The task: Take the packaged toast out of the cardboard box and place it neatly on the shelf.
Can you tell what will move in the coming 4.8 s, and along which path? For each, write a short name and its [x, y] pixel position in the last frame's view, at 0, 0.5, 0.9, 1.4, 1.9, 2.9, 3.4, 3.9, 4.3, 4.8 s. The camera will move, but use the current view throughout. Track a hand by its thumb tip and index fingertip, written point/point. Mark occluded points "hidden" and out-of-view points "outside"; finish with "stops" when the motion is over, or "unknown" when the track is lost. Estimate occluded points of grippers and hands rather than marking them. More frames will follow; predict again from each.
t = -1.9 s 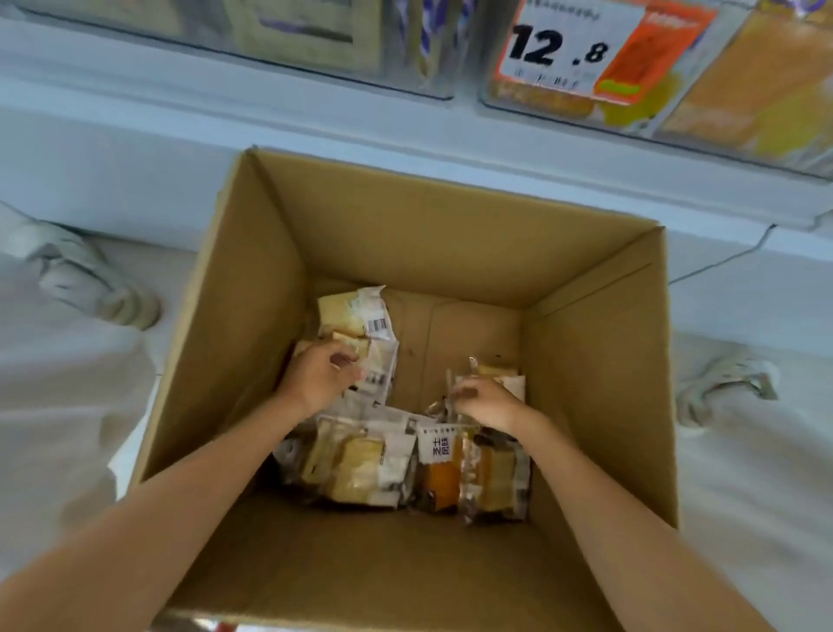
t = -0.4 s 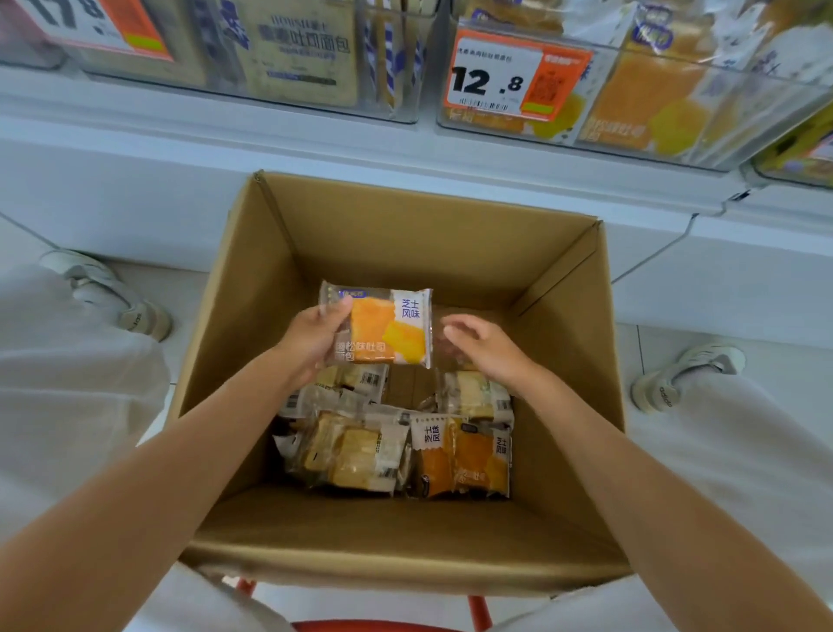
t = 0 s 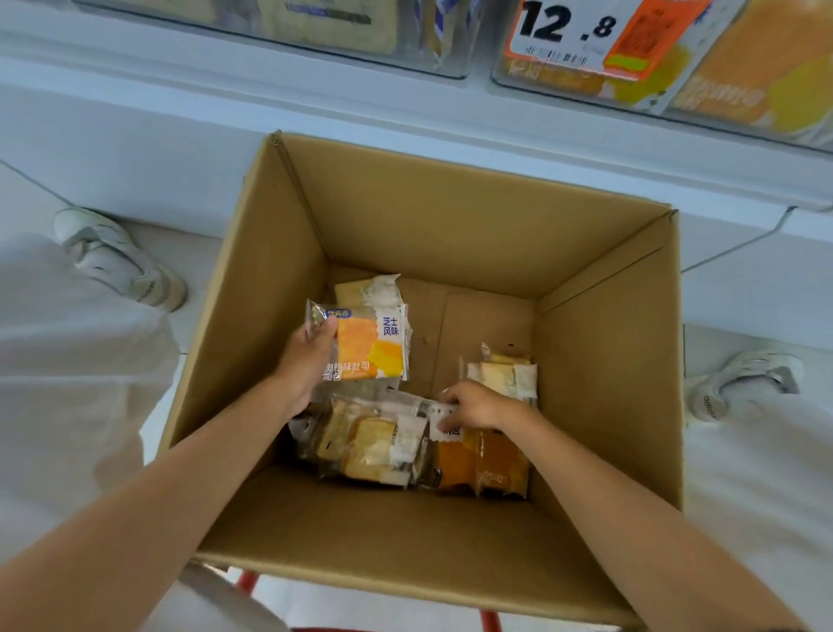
orange toast packet: [361, 343] [428, 329] [472, 288] hidden hidden hidden hidden hidden hidden hidden
orange toast packet: [452, 450] [440, 289] [487, 240] [631, 84] outside outside outside stops
orange toast packet: [501, 381] [501, 381] [501, 381] [501, 381] [501, 381] [501, 381] [501, 381] [501, 381] [493, 385] [433, 349]
left hand: [335, 318]/[349, 330] [378, 242]/[421, 279] [466, 174]/[468, 193] outside/[581, 11] outside outside outside [428, 282]/[412, 284] [402, 335]/[393, 342] [414, 325]/[398, 313]
right hand: [434, 428]/[436, 418] [476, 256]/[464, 261] [508, 230]/[494, 218] [675, 48]/[660, 45] outside outside outside [492, 332]/[504, 297] [472, 408]/[489, 352] [411, 359]/[423, 308]

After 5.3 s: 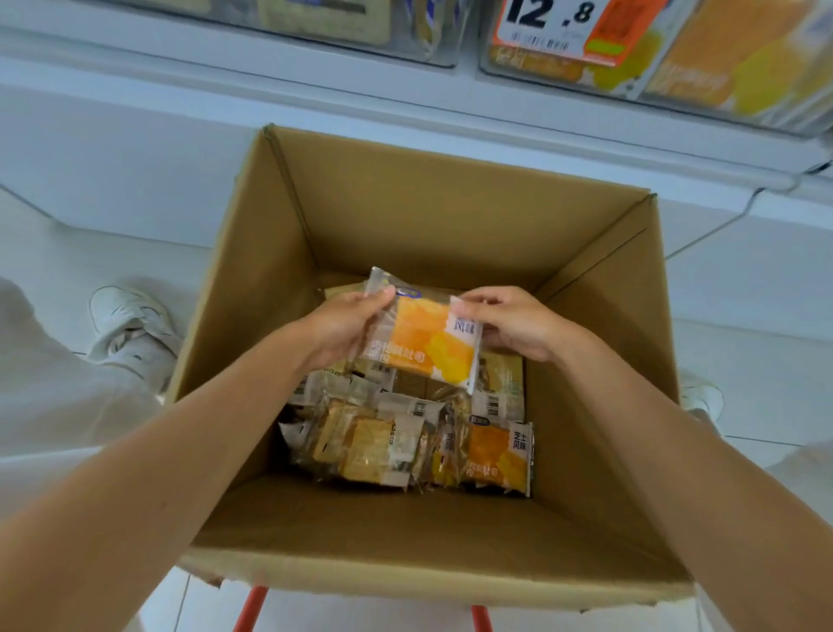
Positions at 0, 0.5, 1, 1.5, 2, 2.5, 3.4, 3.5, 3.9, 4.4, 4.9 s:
orange toast packet: [423, 334] [354, 308] [352, 317] [372, 290] [398, 234] hidden hidden hidden hidden hidden hidden
orange toast packet: [380, 450] [377, 450] [411, 429] [413, 254] [428, 275] outside outside outside outside outside outside
left hand: [398, 288]/[404, 317] [331, 285]/[341, 295] [334, 289]/[342, 300] [330, 246]/[364, 269] [397, 231]/[422, 257] outside outside outside outside outside outside
right hand: [451, 309]/[448, 310] [386, 426]/[388, 399] [423, 407]/[414, 401] [457, 285]/[438, 261] [434, 252]/[432, 262] outside outside outside outside outside outside

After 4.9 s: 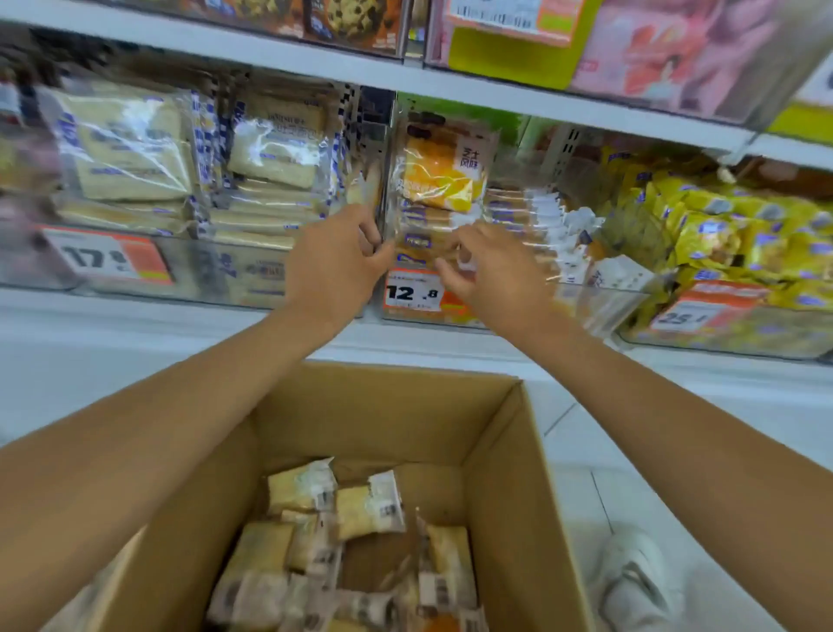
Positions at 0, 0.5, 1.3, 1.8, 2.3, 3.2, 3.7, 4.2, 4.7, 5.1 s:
orange toast packet: [370, 507] [365, 507] [357, 505] [280, 510] [295, 510] [385, 450] hidden hidden hidden hidden
orange toast packet: outside outside outside outside [360, 568] [384, 415] [463, 182] [450, 182] stops
left hand: [392, 238]/[376, 244] [319, 502]/[307, 508] [343, 469]/[336, 487] [270, 493]/[265, 503] [287, 491]/[288, 494] [349, 357]/[363, 389] [410, 127]/[410, 157] [404, 130]/[405, 126] [417, 199]/[391, 150] [397, 173]/[399, 165]
right hand: [441, 262]/[448, 253] [384, 530]/[387, 501] [363, 493]/[369, 495] outside/[348, 608] [375, 555]/[382, 543] [394, 385]/[396, 386] [470, 160]/[482, 171] [458, 174]/[492, 169] [449, 201]/[491, 165] [436, 203]/[477, 165]

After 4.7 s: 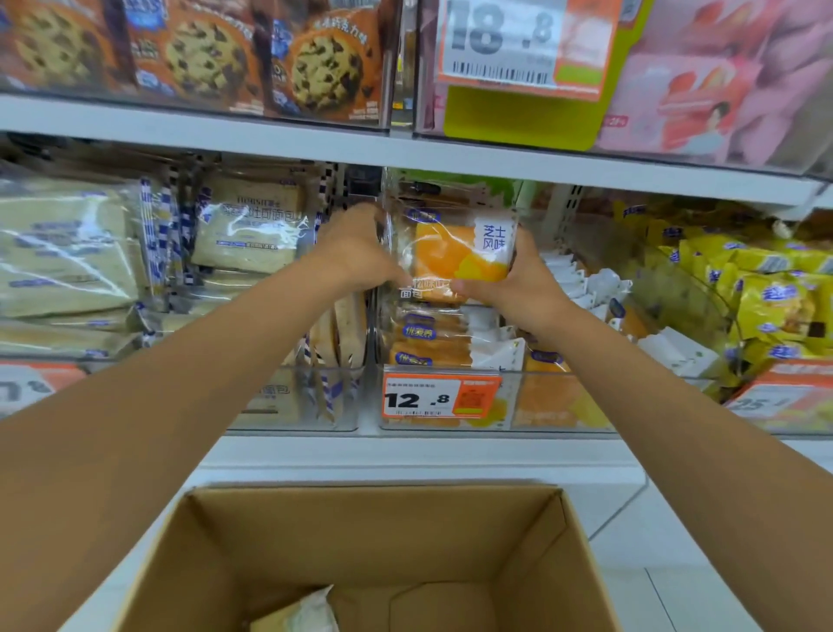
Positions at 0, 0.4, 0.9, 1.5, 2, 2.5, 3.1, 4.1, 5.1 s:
orange toast packet: outside outside outside outside outside outside outside [327, 621] [483, 264]
orange toast packet: outside outside outside outside outside outside outside outside [483, 317]
left hand: [414, 281]/[381, 227] [389, 253]/[391, 245] [404, 337]/[385, 341] outside outside outside outside outside/[357, 604] [432, 265]/[423, 275]
right hand: [453, 281]/[496, 235] [436, 283]/[480, 235] [477, 344]/[485, 315] outside outside outside outside outside/[446, 570] [493, 288]/[519, 289]

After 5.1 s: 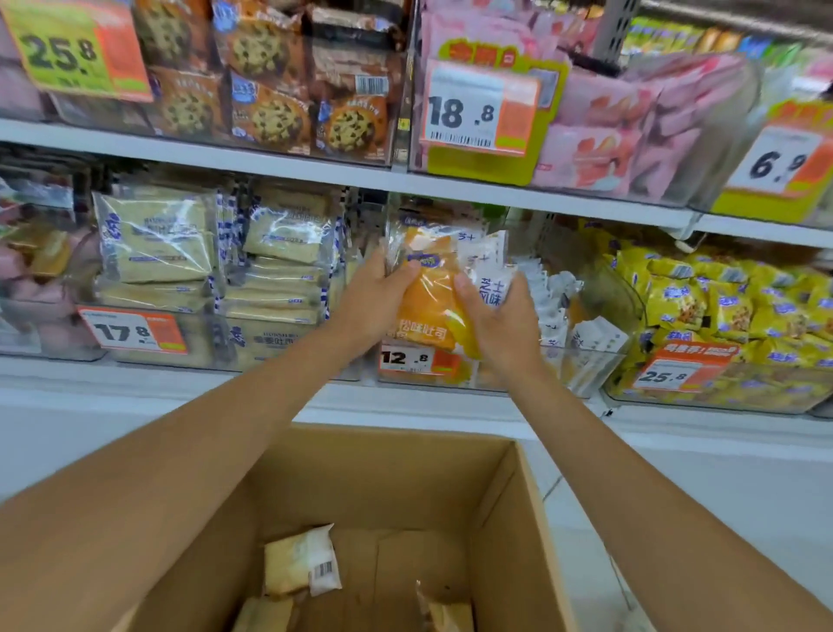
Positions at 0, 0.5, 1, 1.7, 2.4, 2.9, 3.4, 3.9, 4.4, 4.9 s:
orange toast packet: [449, 297] [443, 264] [438, 264] [440, 265] [441, 272] stops
orange toast packet: outside outside outside outside outside outside [284, 628] [274, 626] [349, 582] [346, 544]
left hand: [417, 261]/[411, 267] [434, 218]/[411, 212] [410, 245]/[394, 224] [416, 279]/[396, 208] [373, 410]/[365, 391] [315, 587]/[306, 557] [298, 568]/[312, 553] [316, 631]/[313, 584] [327, 537]/[333, 551] [323, 531]/[306, 549]
right hand: [458, 278]/[480, 281] [452, 240]/[486, 243] [443, 242]/[484, 230] [439, 259]/[470, 252] [409, 424]/[425, 410] [394, 585]/[409, 577] [388, 585]/[396, 579] [381, 608]/[382, 596] [375, 562]/[380, 556] [380, 538]/[381, 524]

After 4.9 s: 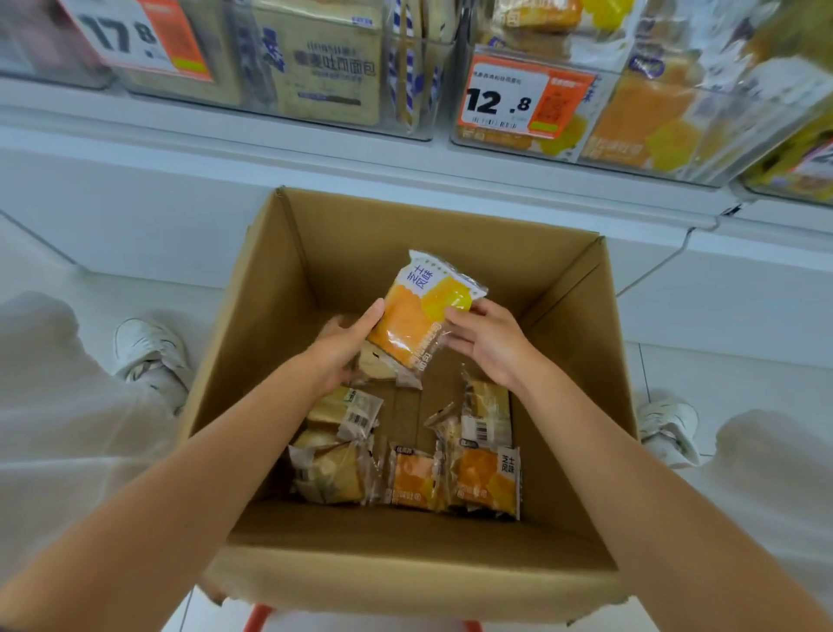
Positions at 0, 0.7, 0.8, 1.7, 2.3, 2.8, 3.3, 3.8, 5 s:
orange toast packet: [560, 10] [560, 10] [560, 10] [560, 10] [560, 10] [560, 10] [560, 10] [560, 10] outside
orange toast packet: [419, 310] [351, 314] [344, 317] [424, 288] hidden hidden hidden hidden hidden
orange toast packet: [388, 366] [388, 366] [390, 361] [445, 314] [574, 52] outside outside outside outside
left hand: [387, 305]/[367, 322] [345, 328]/[340, 313] [340, 332]/[334, 318] [427, 256]/[436, 288] outside outside outside outside [568, 10]/outside
right hand: [443, 316]/[443, 306] [408, 369]/[409, 355] [394, 380]/[398, 357] [468, 276]/[468, 296] [629, 7]/[612, 13] outside outside outside [591, 2]/outside

